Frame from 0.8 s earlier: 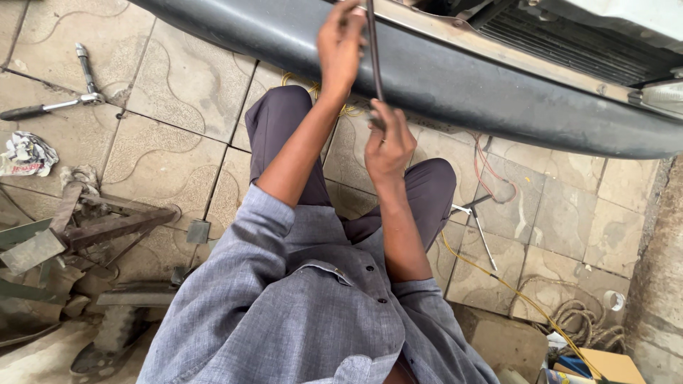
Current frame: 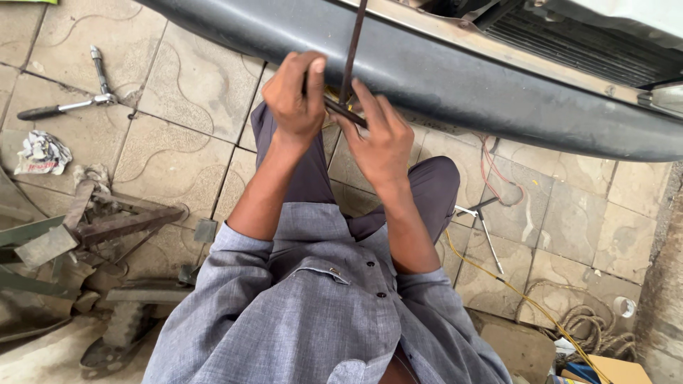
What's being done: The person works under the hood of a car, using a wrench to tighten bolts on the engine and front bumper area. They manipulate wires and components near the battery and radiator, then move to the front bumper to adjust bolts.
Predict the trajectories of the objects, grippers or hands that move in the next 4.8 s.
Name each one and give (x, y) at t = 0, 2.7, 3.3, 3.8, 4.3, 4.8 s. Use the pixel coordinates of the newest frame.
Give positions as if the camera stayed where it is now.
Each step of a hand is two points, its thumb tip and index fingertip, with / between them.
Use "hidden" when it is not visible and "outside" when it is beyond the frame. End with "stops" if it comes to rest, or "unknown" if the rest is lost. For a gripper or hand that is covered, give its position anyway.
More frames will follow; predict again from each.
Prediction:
black T-handle socket wrench: (348, 77) hidden (340, 20) (351, 16) (329, 24) hidden
right hand: (340, 116)/(354, 85) (360, 79)/(393, 31) (375, 6)/outside (232, 38)/outside (345, 49)/(362, 13) outside

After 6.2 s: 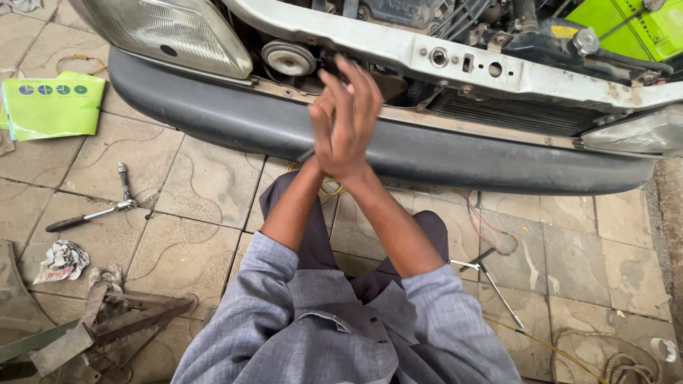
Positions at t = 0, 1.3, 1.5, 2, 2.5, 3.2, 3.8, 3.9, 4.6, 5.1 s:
black T-handle socket wrench: (317, 147) (318, 126) (320, 140) (324, 122) (324, 116) (321, 129) (319, 139) (319, 141) (323, 139) (338, 116)
left hand: (354, 94)/(351, 100) (339, 83)/(334, 104) (346, 81)/(339, 100) (347, 86)/(337, 103) (341, 86)/(335, 104) (334, 96)/(337, 98) (338, 97)/(342, 112) (336, 98)/(341, 111) (345, 94)/(346, 104) (352, 105)/(344, 90)
right hand: (306, 113)/(318, 79) (311, 148)/(323, 126) (310, 73)/(337, 23) (233, 140)/(241, 113) (283, 156)/(272, 125) (291, 104)/(294, 57) (358, 251)/(377, 181) (365, 255)/(383, 187) (319, 195)/(365, 136) (315, 155)/(306, 145)

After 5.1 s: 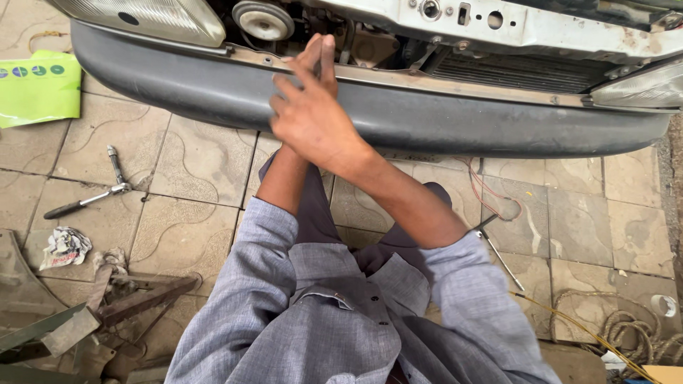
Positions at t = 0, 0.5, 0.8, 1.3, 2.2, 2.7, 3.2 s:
black T-handle socket wrench: (317, 70) (316, 75) (300, 112) (312, 85) (300, 63) (309, 64) (337, 128)
left hand: (333, 57)/(322, 40) (334, 53)/(331, 38) (338, 57)/(321, 39) (336, 55)/(329, 64) (320, 51)/(308, 38) (334, 52)/(322, 21) (326, 153)/(315, 131)
right hand: (295, 117)/(284, 106) (293, 114)/(284, 85) (309, 102)/(297, 70) (294, 99)/(312, 52) (282, 92)/(275, 76) (303, 101)/(307, 96) (301, 180)/(304, 170)

